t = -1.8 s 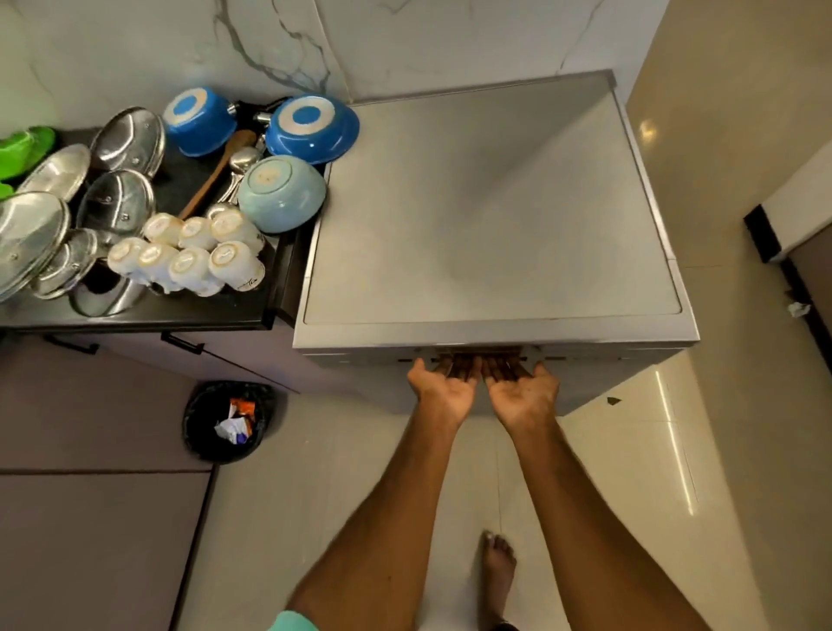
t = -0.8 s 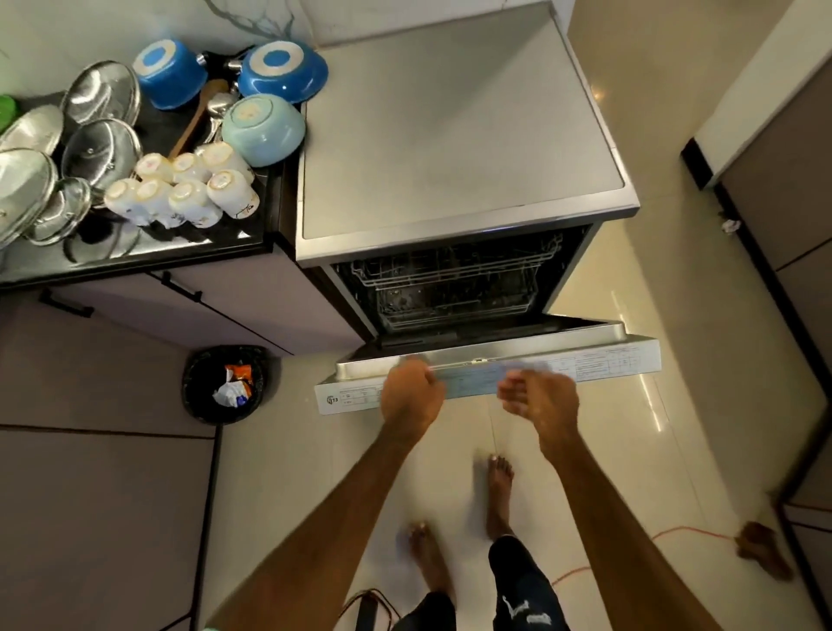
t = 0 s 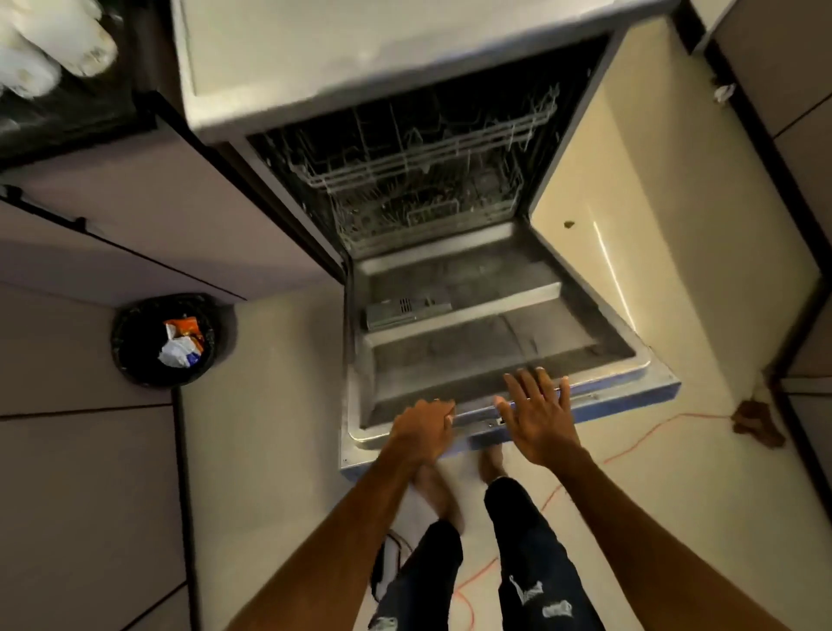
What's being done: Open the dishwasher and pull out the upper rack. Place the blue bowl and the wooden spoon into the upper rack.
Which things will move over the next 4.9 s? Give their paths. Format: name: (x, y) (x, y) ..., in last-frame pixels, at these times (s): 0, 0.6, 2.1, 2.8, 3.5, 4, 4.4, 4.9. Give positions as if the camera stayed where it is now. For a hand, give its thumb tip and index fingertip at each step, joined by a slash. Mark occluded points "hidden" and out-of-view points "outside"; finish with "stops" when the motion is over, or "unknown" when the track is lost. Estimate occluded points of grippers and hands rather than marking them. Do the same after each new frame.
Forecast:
stainless steel dishwasher door: (478, 332) (468, 348) stops
grey wire dishwasher rack: (422, 143) hidden (423, 149) (438, 200) (461, 273) (461, 267) (481, 271) (481, 271)
left hand: (449, 417)/(451, 416) (454, 470)/(459, 448) (390, 197)/(376, 161) (408, 300)/(419, 290) (439, 414)/(450, 406) (420, 458)/(432, 425) (325, 427)/(331, 423) (64, 299)/(110, 311)
right hand: (503, 407)/(514, 397) (494, 451)/(501, 429) (438, 166)/(439, 146) (477, 279)/(475, 286) (512, 397)/(510, 404) (507, 423)/(511, 404) (401, 412)/(402, 399) (149, 279)/(138, 277)

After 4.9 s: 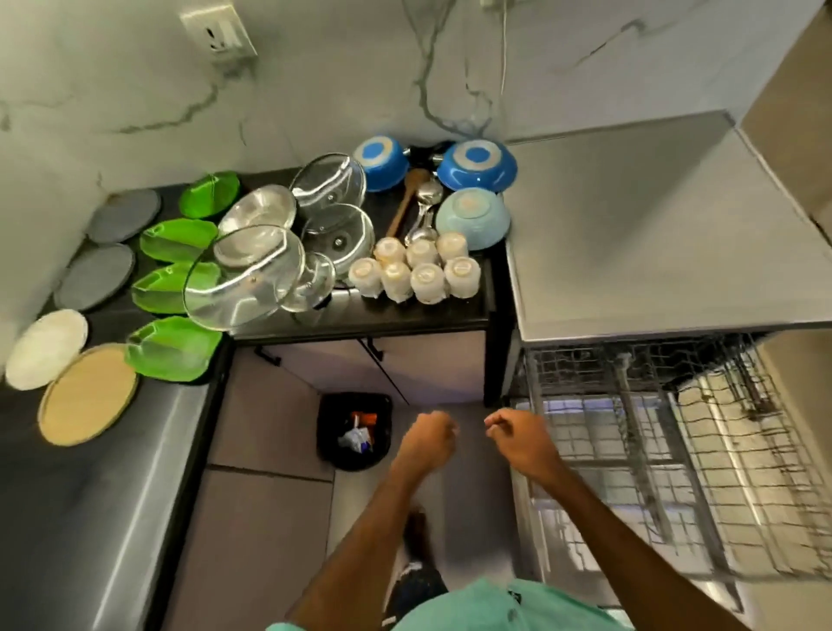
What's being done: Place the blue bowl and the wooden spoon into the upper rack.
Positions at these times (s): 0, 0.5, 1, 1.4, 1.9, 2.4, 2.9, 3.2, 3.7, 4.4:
small blue saucepan: (380, 161) (380, 161) (380, 161) (380, 161) (380, 161) (380, 161) (380, 161) (380, 161) (379, 165) (410, 123)
blue frying pan: (476, 165) (476, 165) (476, 165) (476, 165) (476, 165) (476, 165) (476, 165) (476, 165) (486, 162) (502, 135)
left hand: (448, 435)/(453, 442) (380, 328)/(392, 334) (417, 215)/(427, 217) (428, 182)/(436, 189) (405, 155)/(410, 166) (374, 145)/(379, 154) (387, 159)/(385, 155) (391, 157)/(392, 144) (404, 144)/(408, 138) (412, 97)/(412, 81)
right hand: (497, 433)/(487, 429) (422, 329)/(414, 326) (471, 209)/(464, 204) (474, 184)/(469, 180) (439, 174)/(436, 168) (411, 169)/(409, 164) (433, 166)/(438, 154) (431, 170)/(430, 151) (446, 193)/(441, 174) (474, 130)/(466, 127)

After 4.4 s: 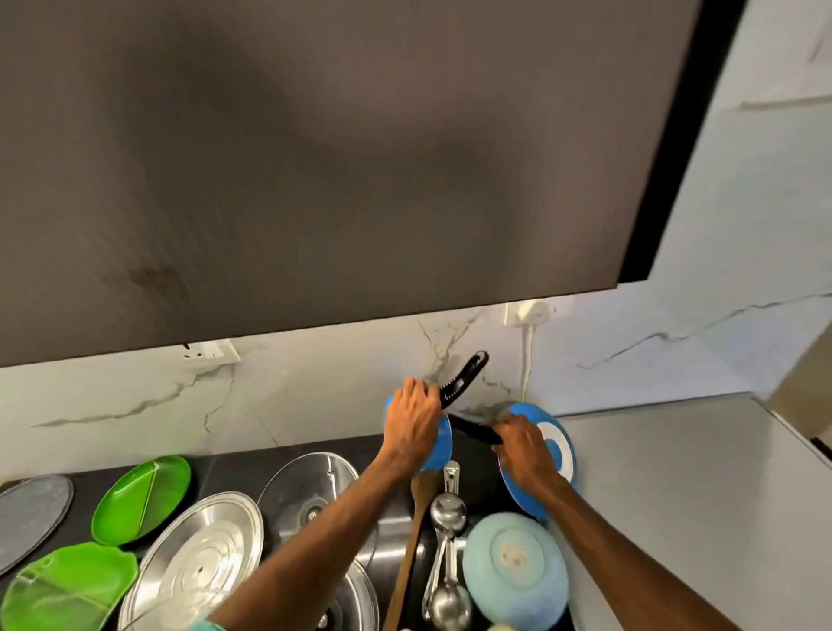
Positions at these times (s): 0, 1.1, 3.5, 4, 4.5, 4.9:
small blue saucepan: (426, 436) outside outside outside outside outside
blue frying pan: (543, 455) outside outside outside outside outside
left hand: (432, 420)/(431, 401) outside outside outside outside outside
right hand: (511, 453)/(499, 448) outside outside outside outside outside

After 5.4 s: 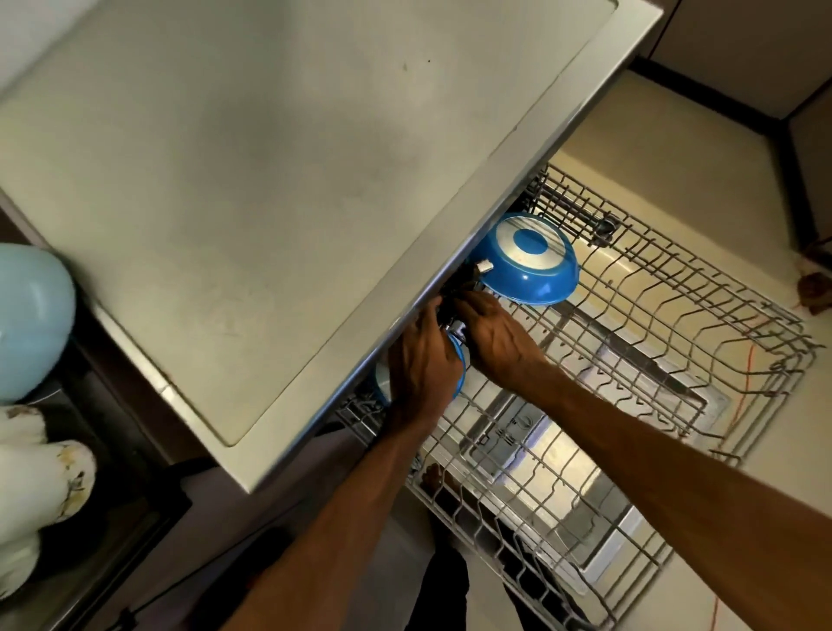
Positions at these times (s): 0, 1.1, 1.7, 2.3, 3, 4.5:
light blue bowl: (29, 319) (29, 319) (29, 319) (14, 313) outside (100, 505)
left hand: (445, 336)/(436, 309) outside outside outside outside outside
right hand: (465, 334)/(452, 310) outside outside outside/(34, 309) outside outside/(128, 555)

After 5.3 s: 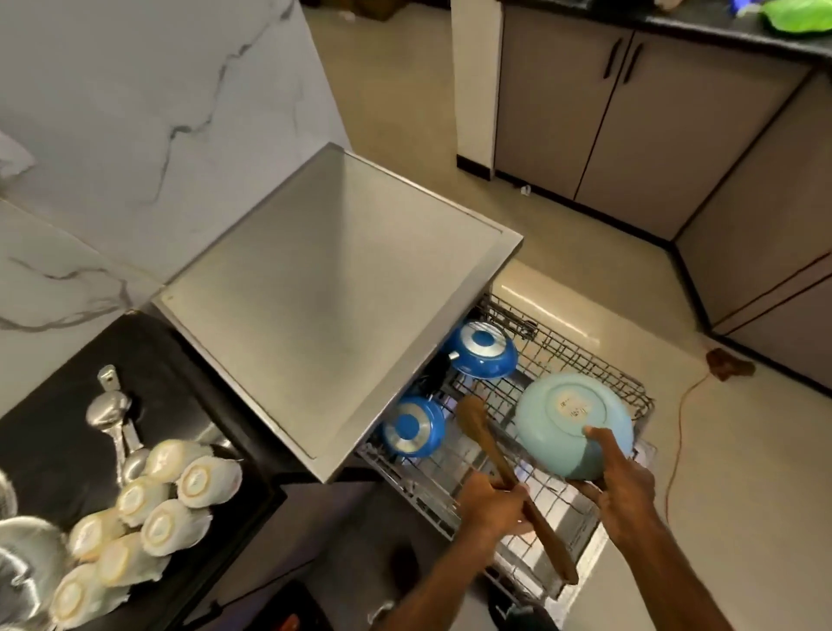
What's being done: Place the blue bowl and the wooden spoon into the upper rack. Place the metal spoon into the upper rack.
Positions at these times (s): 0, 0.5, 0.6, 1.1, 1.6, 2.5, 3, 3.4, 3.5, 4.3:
light blue bowl: (573, 424) (565, 417) (561, 414) (560, 405) (533, 378) (546, 383) stops
wooden spoon: (514, 484) (507, 425) (507, 425) (491, 419) (489, 416) (489, 410) (489, 417) stops
left hand: (530, 494)/(525, 497) (524, 435)/(519, 434) (523, 432)/(514, 432) (501, 423)/(495, 425) (490, 415)/(482, 413) (488, 415)/(492, 415) (489, 423)/(491, 425) (471, 439)/(478, 444) (458, 450)/(464, 452) (69, 500)/(77, 489)
right hand: (586, 434)/(601, 439) (576, 423)/(580, 427) (573, 421)/(577, 424) (568, 410)/(577, 413) (542, 384)/(548, 389) (560, 382)/(561, 396) (553, 405)/(549, 417) (496, 429)/(489, 429) (479, 434)/(472, 435) (142, 449)/(133, 454)

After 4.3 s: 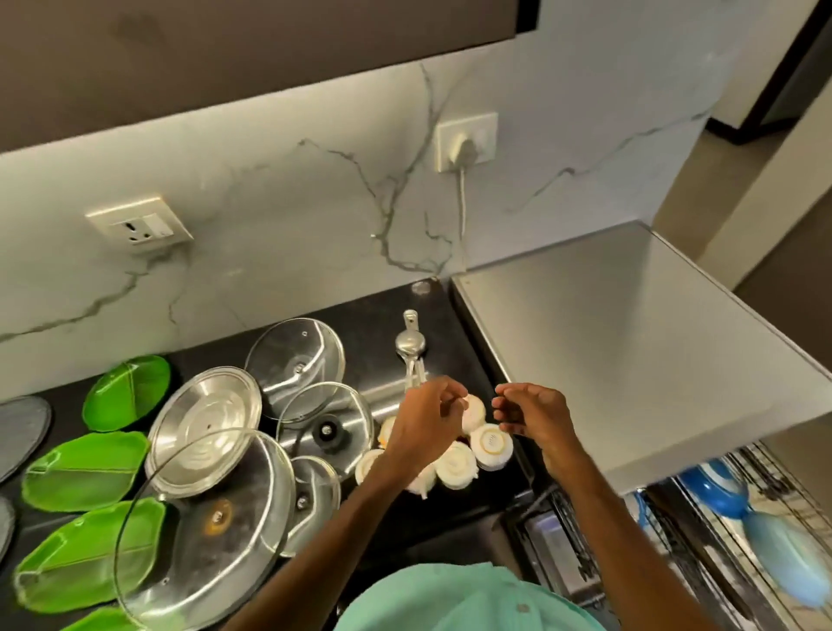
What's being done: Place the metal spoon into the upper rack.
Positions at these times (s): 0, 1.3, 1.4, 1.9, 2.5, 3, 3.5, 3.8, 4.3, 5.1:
short metal serving spoon: (410, 355) (401, 349) (400, 348) (399, 343) (502, 380) (683, 491) (732, 550) (705, 534) (693, 538) (720, 564)
long metal ladle: (419, 367) (407, 351) (409, 349) (427, 325) (548, 342) outside outside (787, 564) (763, 575) (805, 544)
left hand: (458, 403)/(465, 399) (407, 366)/(399, 363) (411, 372)/(401, 365) (404, 350)/(402, 365) (505, 393)/(509, 404) (691, 516)/(703, 530) (750, 569)/(758, 581) (717, 549)/(726, 560) (705, 551)/(712, 560) (740, 591)/(741, 591)
right hand: (509, 396)/(498, 395) (399, 394)/(416, 367) (403, 395)/(422, 364) (432, 359)/(434, 360) (532, 387)/(530, 379) (815, 504)/(799, 482) outside (761, 584)/(749, 575) (732, 587)/(734, 588) (724, 561)/(725, 565)

